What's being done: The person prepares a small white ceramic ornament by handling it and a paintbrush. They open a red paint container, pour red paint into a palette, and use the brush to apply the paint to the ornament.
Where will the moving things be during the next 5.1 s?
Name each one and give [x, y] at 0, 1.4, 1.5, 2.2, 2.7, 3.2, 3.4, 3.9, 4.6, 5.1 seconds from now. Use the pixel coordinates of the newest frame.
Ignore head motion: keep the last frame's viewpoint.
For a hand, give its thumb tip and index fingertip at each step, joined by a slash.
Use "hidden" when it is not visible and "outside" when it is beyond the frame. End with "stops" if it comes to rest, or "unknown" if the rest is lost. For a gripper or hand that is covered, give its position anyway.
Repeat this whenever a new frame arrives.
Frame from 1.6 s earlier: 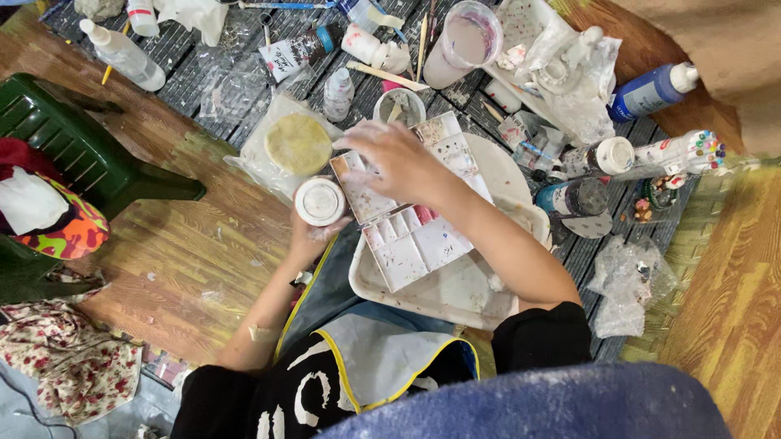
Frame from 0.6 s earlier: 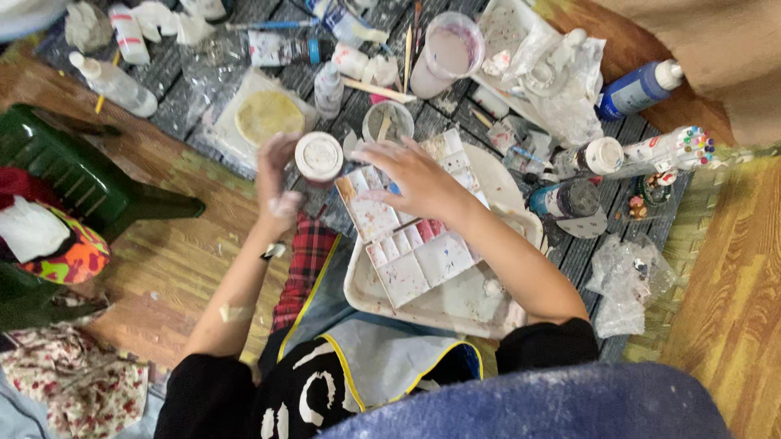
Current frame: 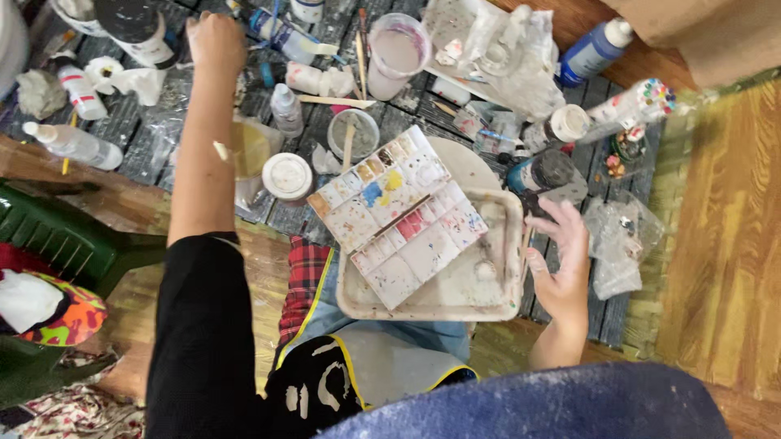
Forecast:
blue and white paintbrush: hidden [391, 314] [393, 319] [391, 334] [382, 330] [381, 311] [386, 310] [379, 308] [388, 317] [391, 314]
left hand: [239, 31]/[234, 37] [393, 299]/[400, 285] [393, 303]/[400, 291] [392, 315]/[400, 304] [388, 311]/[392, 300] [389, 300]/[392, 292] [391, 301]/[395, 292] [389, 295]/[384, 283] [395, 299]/[395, 292] [397, 297]/[395, 289]
right hand: [521, 246]/[559, 201] [410, 285]/[416, 279] [412, 290]/[418, 282] [415, 298]/[417, 291] [414, 296]/[413, 292] [416, 278]/[416, 274] [425, 276]/[413, 269] [412, 279]/[428, 266] [421, 278]/[426, 266] [422, 273]/[425, 262]

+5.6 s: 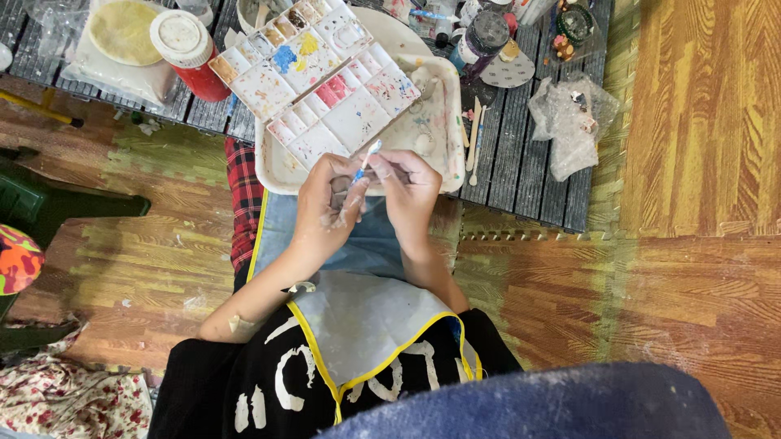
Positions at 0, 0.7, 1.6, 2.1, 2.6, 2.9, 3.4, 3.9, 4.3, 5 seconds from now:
blue and white paintbrush: [353, 187] [356, 196] [359, 191] [360, 189] [363, 195] [347, 196] [331, 185] [351, 197] stops
left hand: [364, 183]/[355, 173] [359, 183]/[364, 179] [364, 187]/[368, 182] [368, 189]/[364, 181] [365, 194]/[369, 186] [347, 192]/[355, 189] [334, 181]/[336, 175] [359, 197]/[356, 184] [360, 201]/[358, 188] [360, 190]/[353, 186]
right hand: [377, 159]/[377, 153] [380, 161]/[385, 151] [381, 165]/[385, 146] [386, 155]/[394, 153] [398, 156]/[406, 151] [426, 145]/[426, 138] [455, 168]/[449, 157] [383, 172]/[384, 149] [383, 166]/[378, 158] [374, 165]/[375, 146]

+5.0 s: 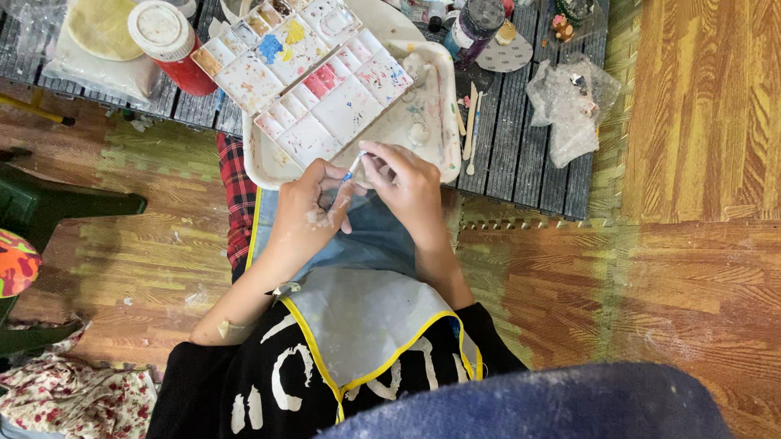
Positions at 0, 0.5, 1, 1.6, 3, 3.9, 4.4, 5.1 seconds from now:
blue and white paintbrush: [342, 188] [343, 192] [341, 188] [326, 200] [328, 203] [323, 198] [322, 196] [331, 209]
left hand: [352, 186]/[345, 182] [354, 193]/[345, 184] [354, 189]/[344, 182] [340, 202]/[339, 198] [343, 203]/[335, 191] [340, 197]/[335, 182] [333, 200]/[336, 193] [337, 219]/[342, 208]
right hand: [366, 159]/[366, 140] [373, 157]/[368, 147] [367, 156]/[371, 145] [370, 177]/[373, 174] [366, 171]/[365, 170] [372, 168]/[364, 155] [374, 180]/[367, 172] [377, 196]/[372, 201]

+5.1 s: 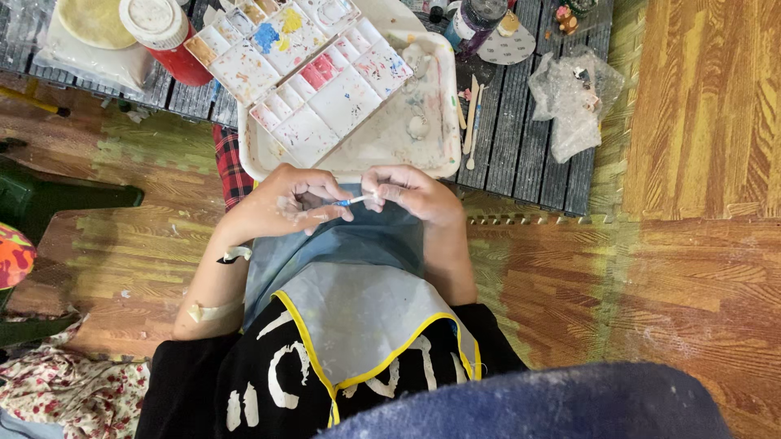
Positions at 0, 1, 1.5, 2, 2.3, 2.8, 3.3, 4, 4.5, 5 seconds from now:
red paint jar: [173, 49] [173, 49] [173, 49] [173, 49] [173, 49] [116, 131] [233, 171] [174, 129] [205, 136] [219, 131]
white jar lid: [151, 16] [151, 16] [151, 16] [151, 16] [151, 16] [106, 111] [289, 166] [528, 116] [488, 122] [488, 122]
blue and white paintbrush: [332, 205] [333, 187] [340, 191] [359, 198] [443, 178] [372, 174] [315, 172] [548, 149] [558, 161] [293, 167]
left hand: [337, 215]/[343, 204] [343, 189]/[346, 182] [349, 195]/[347, 187] [340, 208]/[340, 202] [168, 97]/[105, 60] [178, 125]/[87, 111] [269, 185]/[257, 142] [211, 145]/[161, 93] [237, 130]/[179, 92] [243, 130]/[191, 90]
right hand: [379, 192]/[373, 196] [368, 220]/[353, 209] [376, 164]/[373, 160] [375, 171]/[368, 163] [422, 151]/[409, 145] [332, 160]/[341, 130] [267, 198]/[301, 159] [536, 110]/[552, 130] [568, 143]/[562, 142] [305, 183]/[320, 166]

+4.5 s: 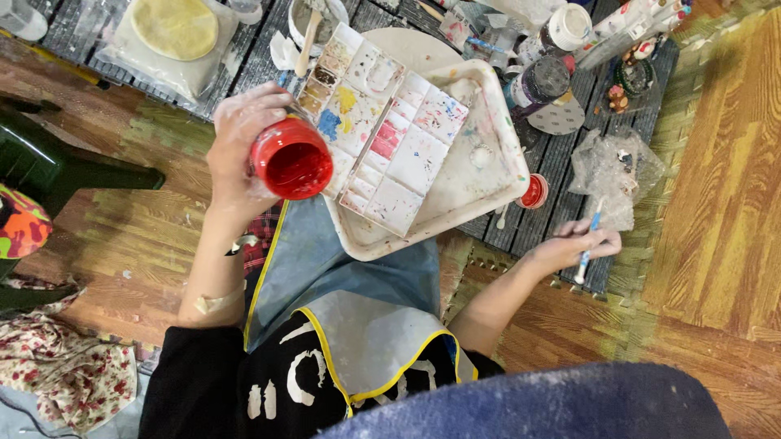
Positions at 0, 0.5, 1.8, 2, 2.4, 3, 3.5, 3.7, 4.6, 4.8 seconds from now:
red paint jar: [290, 156] [304, 154] [251, 139] [213, 135] [204, 111] [221, 102] stops
blue and white paintbrush: [589, 240] [361, 201] [390, 174] [413, 176] stops
left hand: [315, 154]/[281, 114] [320, 155]/[292, 115] [280, 149]/[228, 102] [249, 139]/[185, 99] [252, 123]/[178, 97] [266, 117]/[195, 92] stops
right hand: [603, 226]/[597, 223] [367, 217]/[386, 206] [417, 179]/[423, 181] [444, 183]/[444, 184] [441, 195]/[442, 192] [436, 194]/[439, 189] [431, 197]/[434, 191] [432, 198]/[434, 192] [437, 198]/[440, 191] [436, 197]/[440, 190]

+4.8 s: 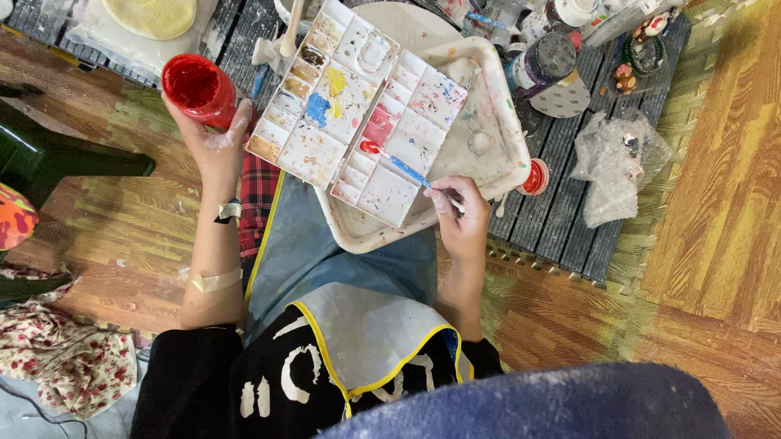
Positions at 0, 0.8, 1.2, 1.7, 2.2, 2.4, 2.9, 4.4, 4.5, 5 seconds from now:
red paint jar: [199, 90] [198, 90] [197, 92] [246, 179] [286, 188] [273, 179] [268, 174] [206, 70] stops
blue and white paintbrush: [412, 174] [409, 179] [414, 174] [411, 178] [371, 201] [373, 200] [405, 196] [421, 185] [421, 182] [418, 177]
left hand: [249, 106]/[171, 78] [249, 108]/[171, 77] [243, 110]/[165, 81] [279, 206]/[227, 151] [298, 198]/[285, 150] [283, 186]/[276, 147] [280, 184]/[259, 143] [252, 91]/[175, 58] stops
right hand: [435, 191]/[439, 183] [429, 191]/[431, 187] [436, 190]/[439, 183] [436, 194]/[436, 184] [401, 214]/[399, 210] [405, 216]/[402, 210] [432, 208]/[431, 202] [447, 201]/[449, 193] [448, 199]/[449, 192] [442, 196]/[439, 186]

